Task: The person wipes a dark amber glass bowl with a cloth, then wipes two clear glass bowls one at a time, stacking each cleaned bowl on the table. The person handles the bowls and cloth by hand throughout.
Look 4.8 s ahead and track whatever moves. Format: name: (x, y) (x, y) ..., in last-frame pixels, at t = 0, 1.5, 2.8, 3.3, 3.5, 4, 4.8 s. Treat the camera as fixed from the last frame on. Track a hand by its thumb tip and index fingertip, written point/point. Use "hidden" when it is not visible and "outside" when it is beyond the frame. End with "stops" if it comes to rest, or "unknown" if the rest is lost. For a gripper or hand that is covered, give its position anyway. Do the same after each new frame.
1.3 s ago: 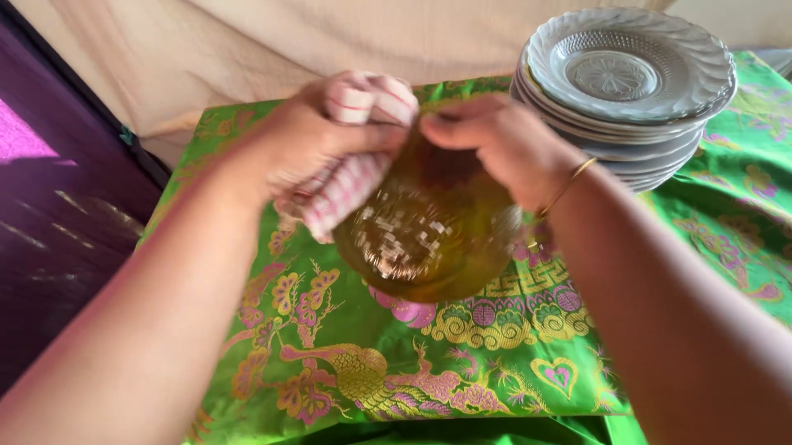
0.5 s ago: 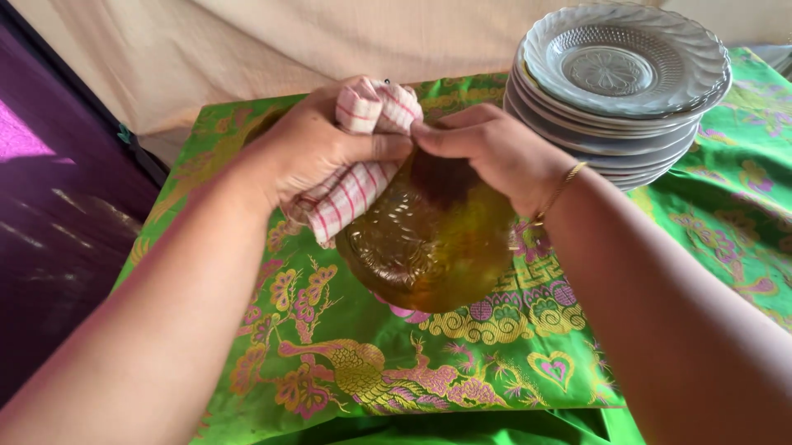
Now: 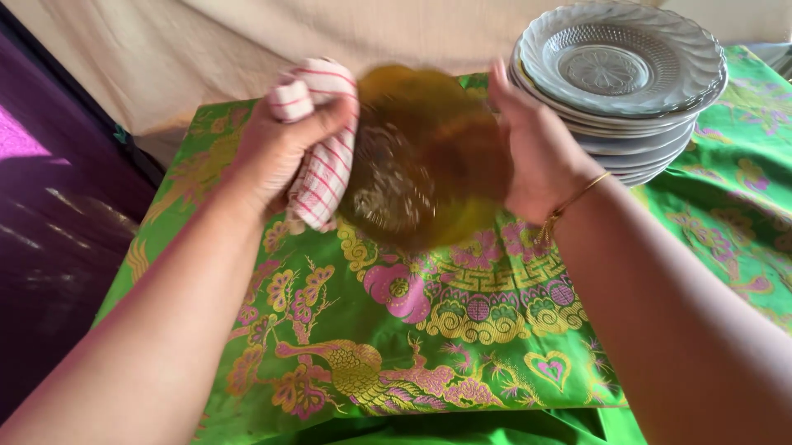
amber glass bowl: (418, 158) (396, 194) (399, 224) (396, 174) (391, 168) (422, 217) (422, 207)
red and white checked cloth: (321, 143) (333, 161) (399, 173) (332, 149) (332, 144) (384, 169) (343, 156)
left hand: (347, 110)/(346, 95) (356, 132)/(322, 121) (419, 137)/(401, 126) (352, 117)/(317, 99) (354, 115)/(322, 81) (395, 154)/(388, 119) (378, 134)/(356, 113)
right hand: (494, 78)/(435, 129) (436, 168)/(427, 136) (433, 196)/(419, 173) (437, 164)/(411, 131) (437, 179)/(404, 124) (452, 177)/(425, 165) (446, 161)/(438, 168)

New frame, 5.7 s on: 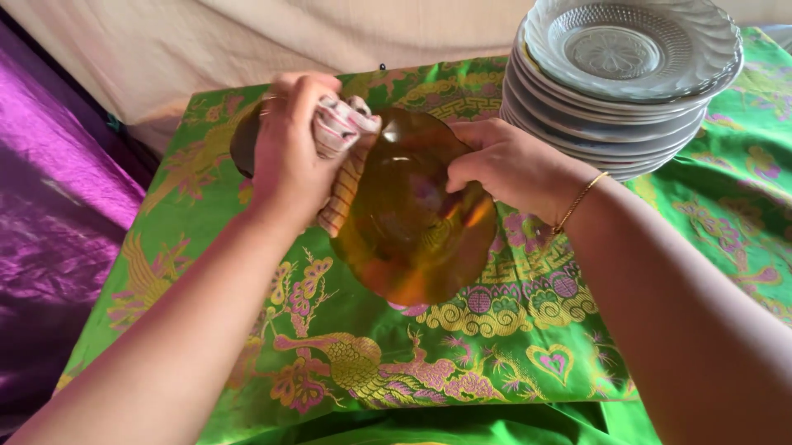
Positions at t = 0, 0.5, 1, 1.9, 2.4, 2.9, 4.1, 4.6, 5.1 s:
amber glass bowl: (412, 206) (387, 195) (402, 200) (406, 227) (391, 221) (400, 231) (388, 165) (301, 144) (290, 133)
red and white checked cloth: (344, 151) (332, 152) (347, 151) (397, 165) (394, 157) (380, 157) (347, 278) stops
left hand: (377, 130)/(348, 93) (353, 121)/(317, 109) (367, 128)/(329, 105) (426, 154)/(402, 123) (415, 140)/(402, 103) (410, 143)/(377, 112) (267, 168)/(281, 168) (254, 175)/(224, 157) (246, 161)/(227, 153)
right hand: (454, 178)/(421, 161) (438, 214)/(400, 147) (446, 168)/(426, 138) (444, 186)/(419, 151) (438, 195)/(410, 157) (438, 175)/(414, 166) (431, 155)/(431, 150) (337, 144)/(356, 128) (313, 150)/(346, 119)

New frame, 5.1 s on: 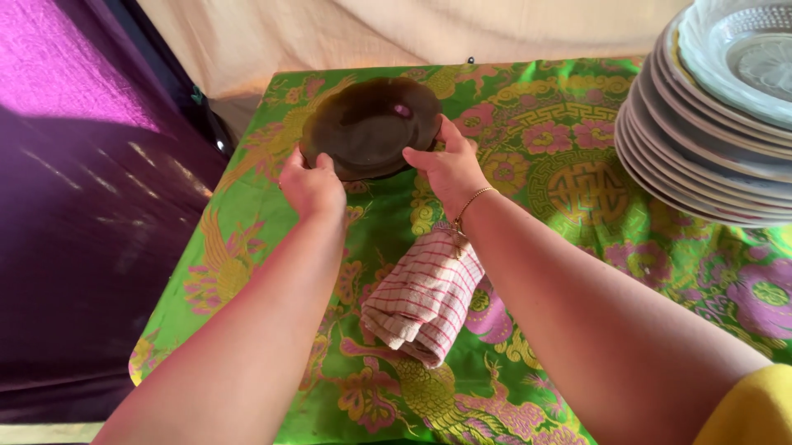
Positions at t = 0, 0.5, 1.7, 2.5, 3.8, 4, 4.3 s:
amber glass bowl: (372, 125) (376, 119) (347, 170) (341, 177) stops
stack of dark amber bowls: (372, 136) (374, 130) (347, 184) (343, 188) stops
stack of white and glass plates: (718, 124) (718, 124) (718, 124) (718, 124) (700, 128) (709, 133) (729, 146)
clear glass bowl: (746, 59) (746, 59) (746, 59) (746, 59) (723, 80) (734, 85) (756, 97)
left hand: (325, 151)/(304, 141) (335, 143)/(304, 143) (304, 205)/(289, 206) (298, 183)/(258, 187) (660, 74)/(714, 80) (682, 75)/(712, 81) (701, 107)/(692, 117)
right hand: (403, 148)/(438, 115) (403, 142)/(450, 114) (387, 204)/(408, 178) (424, 181)/(440, 169) outside outside outside

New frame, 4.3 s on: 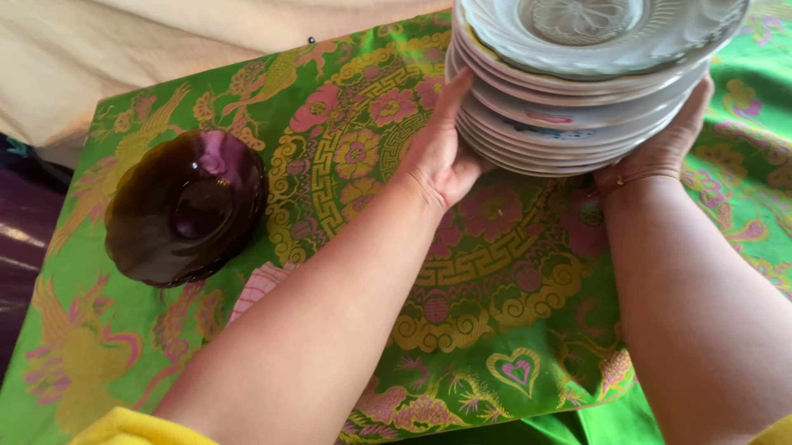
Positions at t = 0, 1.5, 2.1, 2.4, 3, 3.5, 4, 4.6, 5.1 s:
stack of white and glass plates: (582, 80) (564, 95) (579, 182) stops
clear glass bowl: (594, 25) (571, 21) (600, 27) (600, 27) (603, 14) (588, 19) (592, 26) (611, 24) (596, 28)
left hand: (467, 75)/(500, 74) (426, 97)/(465, 120) (382, 287)/(372, 254) (387, 294)/(375, 253) (403, 262)/(390, 216) (489, 138)/(500, 122) (396, 136)/(428, 139) (531, 36)/(464, 13) (512, 50)/(459, 32)
right hand: (708, 75)/(651, 39) (709, 87)/(668, 78) (691, 2)/outside (700, 5)/outside outside outside (744, 5)/outside (700, 53)/outside (679, 81)/(697, 11)

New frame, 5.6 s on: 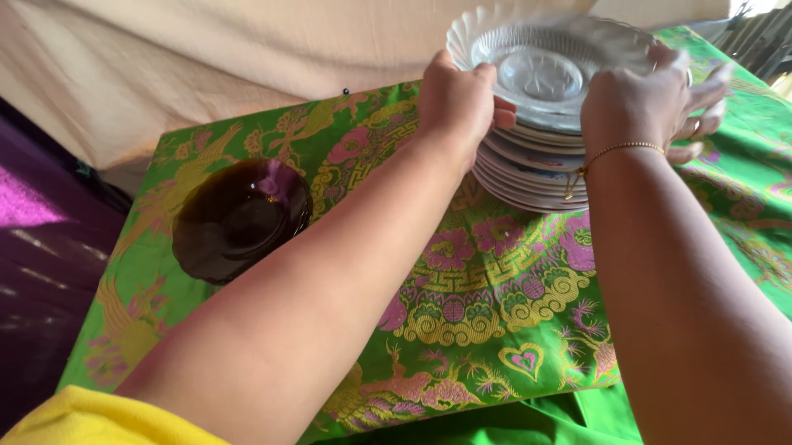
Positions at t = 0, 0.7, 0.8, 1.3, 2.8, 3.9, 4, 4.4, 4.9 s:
red and white checked cloth: (277, 318) (277, 318) (277, 318) (321, 326) (313, 195) (266, 179) (261, 173) (259, 183) (258, 186)
clear glass bowl: (551, 68) (332, 140) (339, 153) (387, 141) (388, 230) (362, 179) (355, 170) (382, 195) (349, 175)
left hand: (483, 70)/(482, 55) (261, 175)/(258, 147) (273, 184)/(270, 169) (339, 344)/(327, 282) (334, 171)/(314, 137) (289, 135)/(256, 124) (278, 131)/(244, 123) (305, 146)/(270, 119) (275, 142)/(247, 130)
right hand: (617, 90)/(649, 51) (371, 150)/(393, 116) (379, 162)/(398, 131) (436, 150)/(444, 120) (393, 157)/(367, 153) (377, 128)/(365, 115) (376, 124)/(366, 118) (382, 138)/(369, 137) (390, 155)/(372, 136)

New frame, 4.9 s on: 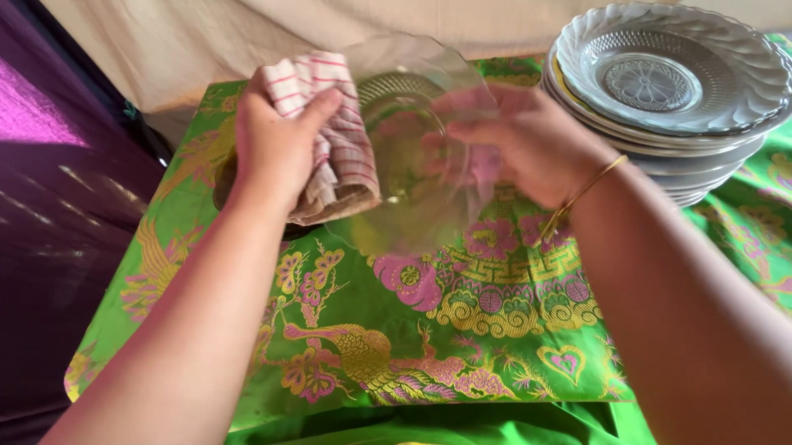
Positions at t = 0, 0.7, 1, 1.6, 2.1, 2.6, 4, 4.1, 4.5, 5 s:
red and white checked cloth: (327, 138) (388, 162) (326, 133) (381, 159) (380, 141) (399, 164) (374, 137) (419, 151) (407, 163) (407, 144)
clear glass bowl: (398, 146) (434, 214) (397, 126) (420, 207) (424, 178) (436, 219) (415, 196) (413, 219) (434, 225) (423, 203)
left hand: (334, 101)/(308, 85) (412, 139)/(410, 100) (322, 84)/(311, 90) (392, 134)/(387, 101) (388, 110)/(385, 62) (414, 141)/(416, 107) (383, 114)/(365, 68) (430, 133)/(424, 61) (415, 133)/(421, 106) (400, 115)/(427, 63)
right hand: (454, 127)/(435, 106) (444, 139)/(425, 138) (456, 116)/(436, 83) (436, 143)/(428, 150) (441, 147)/(424, 117) (451, 165)/(439, 155) (452, 182)/(423, 137) (453, 183)/(428, 163) (462, 169)/(446, 164) (443, 151)/(429, 131)

